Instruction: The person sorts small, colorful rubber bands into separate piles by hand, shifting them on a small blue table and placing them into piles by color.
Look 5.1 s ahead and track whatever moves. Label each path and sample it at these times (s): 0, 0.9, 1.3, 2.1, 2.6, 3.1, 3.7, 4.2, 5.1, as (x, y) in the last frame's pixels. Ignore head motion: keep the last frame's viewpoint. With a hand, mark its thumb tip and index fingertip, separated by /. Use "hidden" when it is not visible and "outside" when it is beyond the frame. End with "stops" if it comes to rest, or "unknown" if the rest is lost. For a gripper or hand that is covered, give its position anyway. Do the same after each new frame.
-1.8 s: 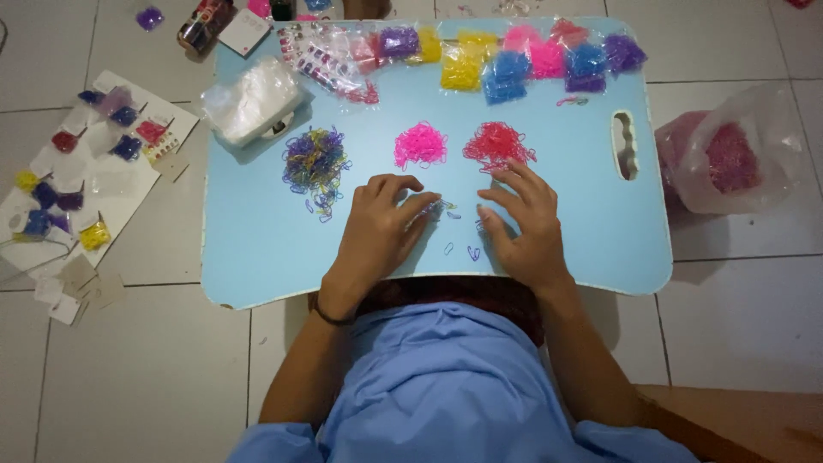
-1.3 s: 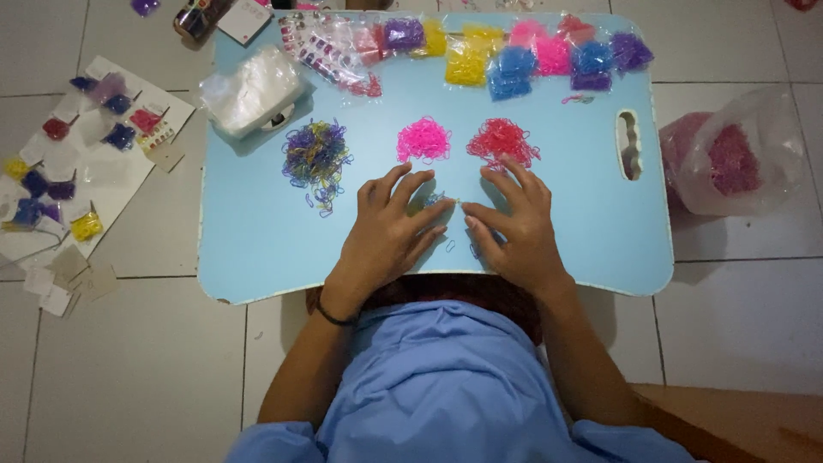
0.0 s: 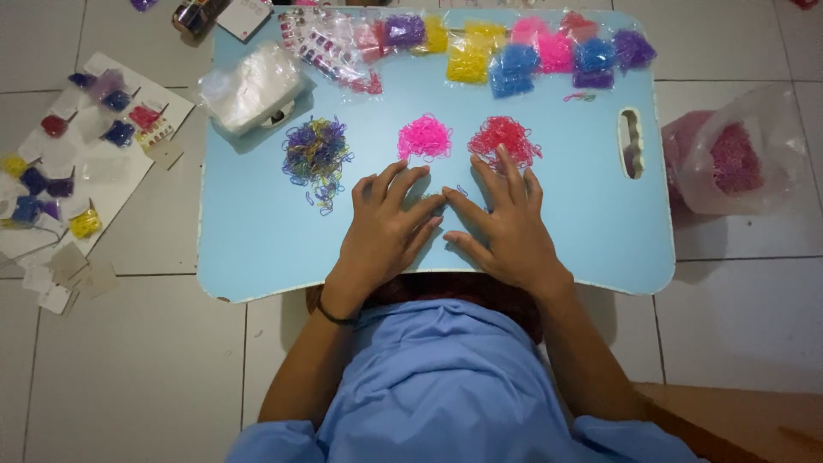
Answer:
small bunch of yellow and blue rubber bands: hidden (437, 204) (438, 208) (432, 209) (429, 209) (429, 205) (426, 204) (427, 211) (417, 209)
left hand: (439, 219)/(445, 198) (436, 218)/(436, 193) (434, 219)/(437, 195) (411, 213)/(426, 200) (421, 209)/(424, 204) (416, 217)/(428, 205) (420, 221)/(434, 209) (413, 212)/(422, 201) (403, 205)/(413, 202)
right hand: (445, 235)/(442, 194) (448, 229)/(449, 193) (449, 224)/(455, 195) (440, 243)/(439, 206) (436, 250)/(437, 208) (437, 250)/(433, 205) (440, 239)/(440, 196) (445, 231)/(451, 193) (442, 230)/(449, 193)

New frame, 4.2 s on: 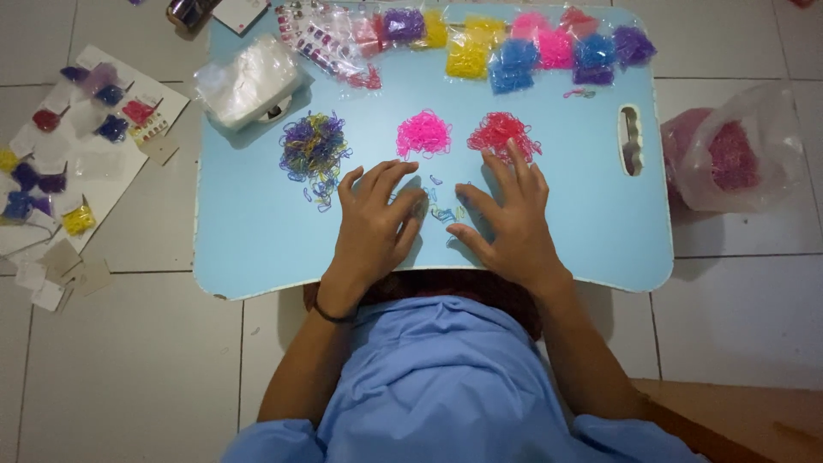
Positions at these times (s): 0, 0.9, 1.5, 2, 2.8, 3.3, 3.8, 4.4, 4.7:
small bunch of yellow and blue rubber bands: (431, 207) (421, 205) (425, 202) (430, 202) (432, 201) (431, 199) (428, 200) (414, 195) (422, 202)
right hand: (448, 227)/(454, 189) (445, 226)/(453, 189) (441, 246)/(439, 206) (439, 249)/(436, 207) (438, 245)/(444, 200) (439, 248)/(439, 201) (438, 252)/(436, 201) (439, 244)/(446, 200) (453, 219)/(460, 191)

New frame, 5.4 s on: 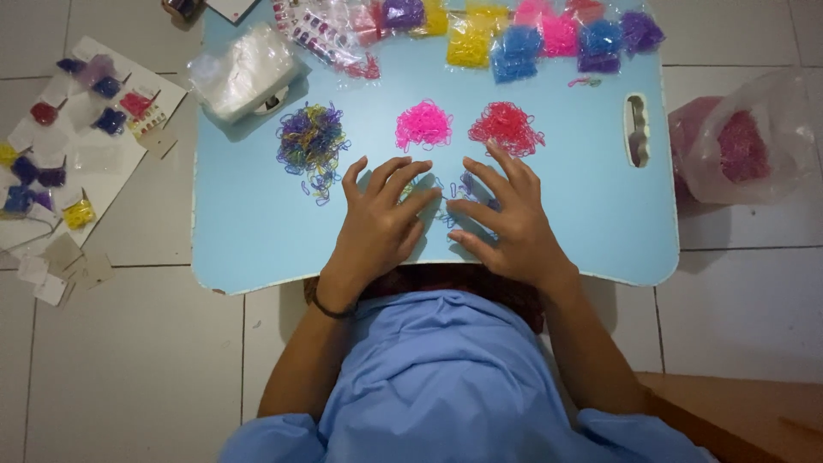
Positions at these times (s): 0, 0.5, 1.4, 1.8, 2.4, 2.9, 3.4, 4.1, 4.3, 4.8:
small bunch of yellow and blue rubber bands: (414, 193) (416, 199) (416, 199) (416, 199) (411, 192) (425, 204) (416, 196) (430, 212) hidden hidden
left hand: (419, 210)/(441, 194) (427, 217)/(442, 217) (431, 218)/(435, 223) (420, 212)/(438, 195) (424, 204)/(434, 192) (416, 204)/(433, 188) (418, 210)/(438, 195) (425, 214)/(445, 185) (438, 222)/(450, 203) (442, 231)/(450, 228)
right hand: (447, 232)/(447, 206) (456, 220)/(453, 206) (461, 218)/(451, 198) (469, 204)/(462, 184) (470, 209)/(456, 199) (474, 208)/(460, 198) (457, 218)/(450, 198) (462, 211)/(460, 184) (474, 203)/(469, 182) (491, 192)/(485, 182)

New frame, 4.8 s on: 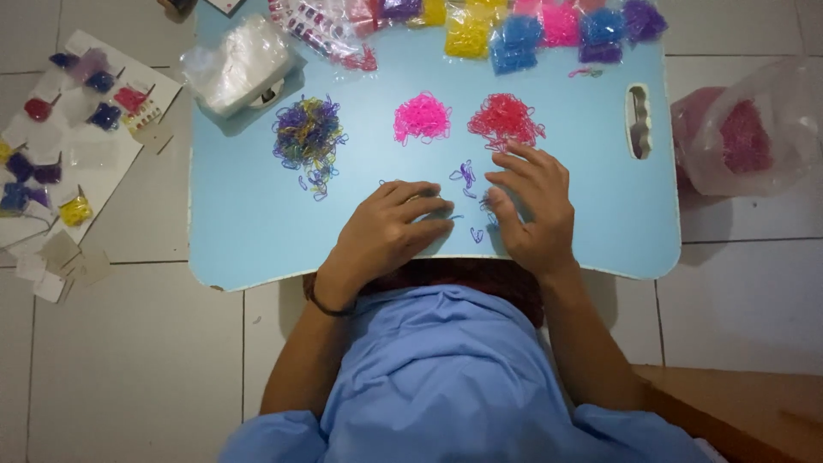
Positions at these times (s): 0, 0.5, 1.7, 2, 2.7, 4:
left hand: (443, 227)/(451, 224) (444, 222)/(447, 216) (406, 208)/(406, 170) (430, 222)/(433, 178) (442, 226)/(452, 213) (391, 199)/(395, 179)
right hand: (492, 187)/(485, 177) (527, 172)/(509, 177) (529, 171)/(508, 186) stops

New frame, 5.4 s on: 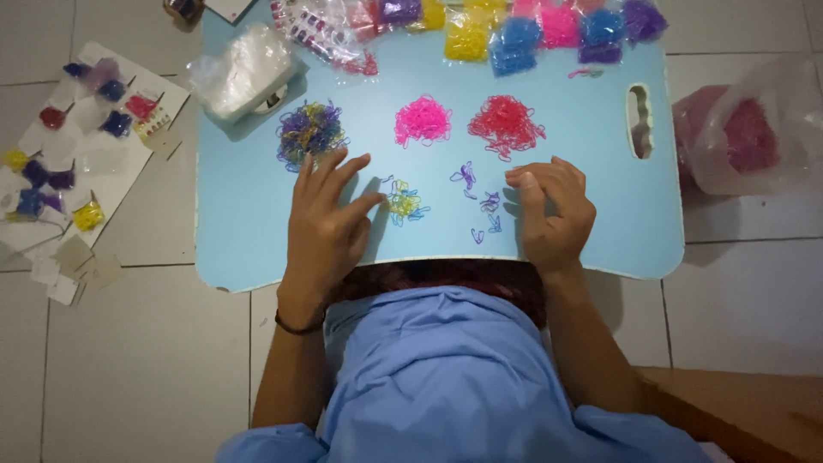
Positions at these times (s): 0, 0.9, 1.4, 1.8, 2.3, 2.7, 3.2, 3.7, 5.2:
left hand: (364, 204)/(384, 196) (377, 191)/(372, 193) (380, 192)/(374, 194) (377, 178)/(382, 172) (386, 213)/(407, 201) (388, 214)/(397, 182) (452, 228)/(462, 169) (420, 220)/(417, 185) (284, 162)/(331, 150)

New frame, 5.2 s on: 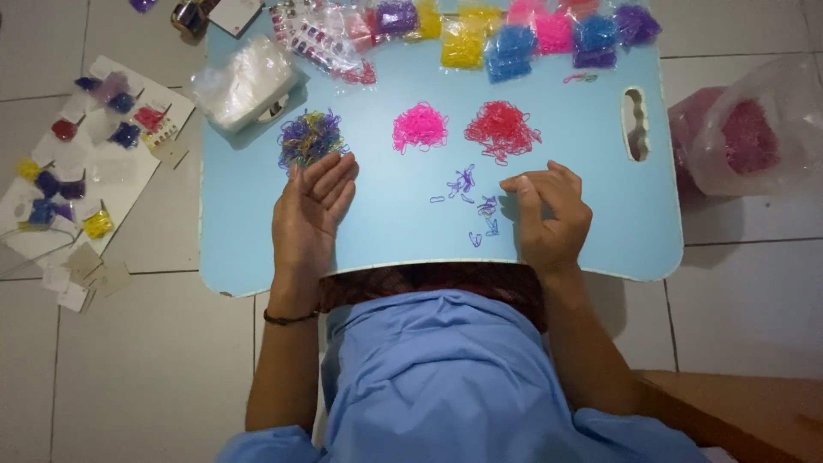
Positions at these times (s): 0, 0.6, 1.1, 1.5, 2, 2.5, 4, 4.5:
left hand: (288, 166)/(334, 155) (479, 247)/(483, 215) (484, 242)/(479, 223) (452, 223)/(448, 216) (460, 244)/(467, 229) (384, 234)/(391, 221) (484, 216)/(465, 152) (494, 233)/(485, 217)

